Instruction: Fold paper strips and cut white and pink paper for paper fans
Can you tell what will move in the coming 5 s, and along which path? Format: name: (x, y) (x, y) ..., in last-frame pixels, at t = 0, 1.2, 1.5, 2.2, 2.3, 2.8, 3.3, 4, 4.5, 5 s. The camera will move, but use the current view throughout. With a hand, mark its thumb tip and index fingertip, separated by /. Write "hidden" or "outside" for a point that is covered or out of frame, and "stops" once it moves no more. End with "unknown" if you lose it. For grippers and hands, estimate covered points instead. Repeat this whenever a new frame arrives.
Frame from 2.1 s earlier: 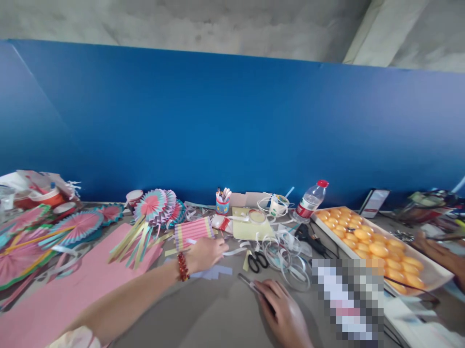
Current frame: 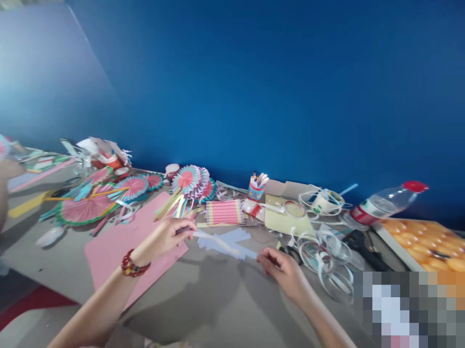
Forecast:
pink paper sheet: (138, 256) (141, 278) (159, 278) (232, 293) (231, 289) stops
white tape strip: (225, 245) (242, 264) (248, 261) (240, 272) (240, 272) (243, 243) (243, 243) (241, 243) (241, 242) (244, 245)
left hand: (192, 233)/(194, 236) (138, 249)/(127, 253) (146, 251)/(143, 250) (228, 268)/(230, 250) (232, 268)/(234, 261) (226, 234)/(224, 239) (224, 234)/(226, 233) (221, 228)/(225, 231) (224, 231)/(225, 233) (225, 240)/(226, 235)
right hand: (257, 255)/(261, 267) (252, 277)/(259, 296) (259, 274)/(257, 286) (254, 279)/(255, 288) (247, 275)/(249, 284) (265, 247)/(264, 252) stops

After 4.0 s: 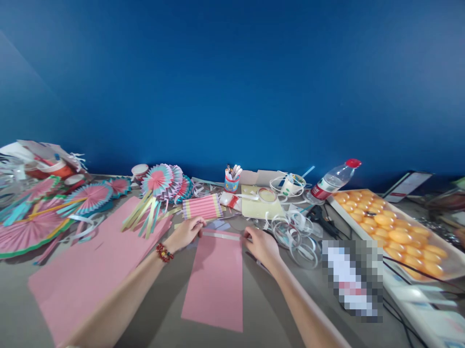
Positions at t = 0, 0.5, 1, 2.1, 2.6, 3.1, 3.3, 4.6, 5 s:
pink paper sheet: (215, 279) (215, 279) (215, 279) (229, 272) (229, 311) stops
white tape strip: (222, 235) (222, 234) (224, 237) (276, 266) (226, 285) (222, 274) stops
left hand: (201, 224)/(205, 227) (204, 227)/(206, 229) (206, 236)/(206, 231) (222, 234)/(217, 236) (204, 269)/(208, 254) (200, 271)/(198, 276) (198, 273)/(195, 280) (189, 271)/(190, 277) (187, 273)/(188, 278)
right hand: (244, 237)/(245, 239) (244, 236)/(244, 238) (245, 238)/(245, 241) (304, 281)/(297, 276) (247, 280)/(235, 283) (252, 273)/(248, 275) (256, 275)/(251, 277) (259, 273)/(254, 272) (258, 273)/(254, 271)

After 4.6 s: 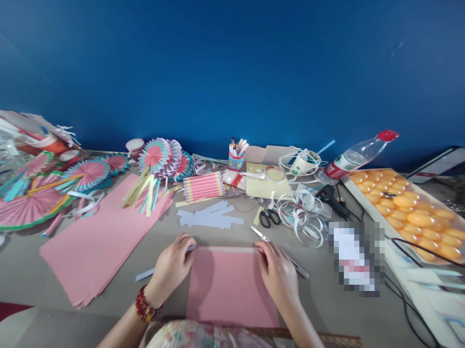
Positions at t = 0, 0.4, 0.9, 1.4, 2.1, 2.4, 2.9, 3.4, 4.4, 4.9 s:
white tape strip: (225, 249) (225, 250) (226, 249) (225, 249) (225, 250) (226, 249) (233, 227) (283, 184) hidden hidden
pale bluish-white paper strip: (145, 275) (144, 279) (144, 279) (144, 279) (144, 279) (143, 278) (182, 232) (185, 242) hidden hidden
left hand: (192, 247)/(193, 252) (190, 248)/(190, 252) (190, 247)/(191, 251) (190, 247)/(190, 251) (190, 247)/(190, 251) (191, 248)/(191, 252) (194, 229)/(193, 232) (174, 200)/(186, 201) (208, 245)/(211, 256) unknown
right hand: (261, 251)/(257, 249) (261, 251)/(257, 248) (261, 251)/(258, 247) (261, 251)/(258, 247) (263, 251)/(259, 245) (264, 252)/(259, 247) (276, 220)/(271, 218) (271, 216)/(274, 200) (217, 264)/(210, 259) (263, 254)/(254, 242)

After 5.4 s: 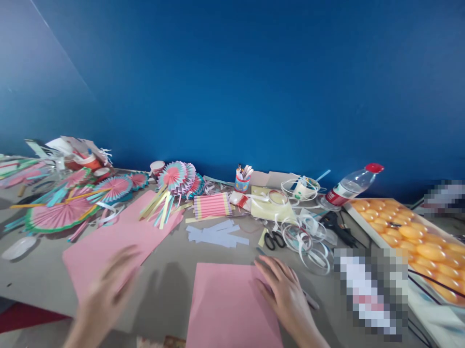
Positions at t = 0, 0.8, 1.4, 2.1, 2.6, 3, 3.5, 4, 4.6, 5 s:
pink paper sheet: (231, 305) (228, 269) (229, 266) (230, 256) stops
pink and yellow pleated paper: (211, 206) (211, 206) (211, 206) (211, 206) (216, 205) (220, 193) (218, 176) (217, 205) stops
silver craft knife: (292, 281) (295, 262) stops
left hand: (134, 283)/(140, 262) (198, 270)/(218, 259) (199, 261)/(219, 256) (204, 220)/(210, 210) (208, 213)/(217, 197) (208, 197)/(216, 189) (204, 188)/(209, 177) (213, 213)/(219, 196) (216, 229)/(226, 214) (205, 228)/(215, 211)
right hand: (260, 279)/(254, 265) (290, 270)/(280, 260) (276, 264)/(268, 255) (231, 261)/(228, 255) (230, 258)/(229, 255) (238, 255)/(231, 251) (239, 254)/(231, 250) (239, 254)/(232, 249) (294, 209)/(287, 207) (272, 203)/(274, 197)

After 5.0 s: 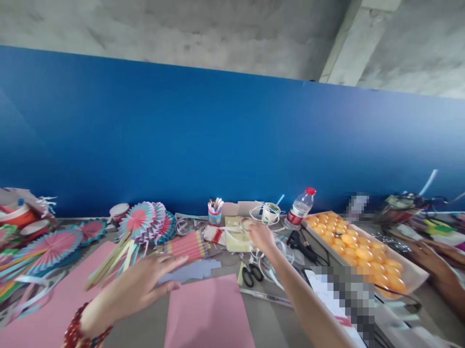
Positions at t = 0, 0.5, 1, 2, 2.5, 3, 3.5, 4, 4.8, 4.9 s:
pink paper sheet: (207, 314) (207, 314) (207, 314) (207, 314) (207, 314) (207, 314) (200, 318) (203, 320) outside outside
white tape roll: hidden hidden (284, 275) (252, 266) (214, 287) (184, 273) (208, 310) (215, 313) (210, 325) (212, 323)
left hand: (175, 282)/(187, 257) (164, 272)/(177, 249) unknown
right hand: (245, 232)/(246, 225) (256, 225)/(254, 225) (272, 248)/(269, 250) (257, 263)/(252, 264) (234, 277)/(231, 286) unknown

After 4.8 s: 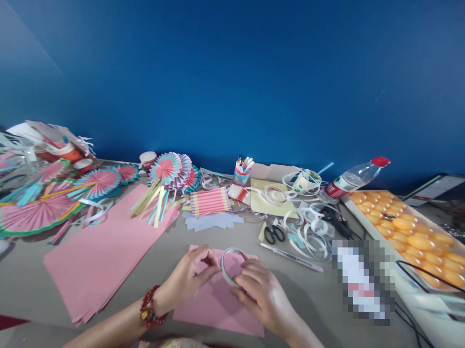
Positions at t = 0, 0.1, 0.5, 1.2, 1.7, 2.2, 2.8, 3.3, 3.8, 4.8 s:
white tape roll: (235, 267) (237, 266) (258, 261) (276, 259) (278, 255) (278, 255) (279, 254) stops
left hand: (219, 265)/(215, 270) (217, 265)/(213, 271) (195, 251)/(192, 258) (187, 250)/(188, 255) (187, 246)/(188, 252) stops
right hand: (235, 286)/(241, 295) (235, 285)/(242, 293) (261, 273)/(257, 276) (270, 266)/(263, 267) (267, 262)/(264, 266) (267, 262)/(262, 265) (267, 260)/(264, 264) (264, 259)/(263, 265) stops

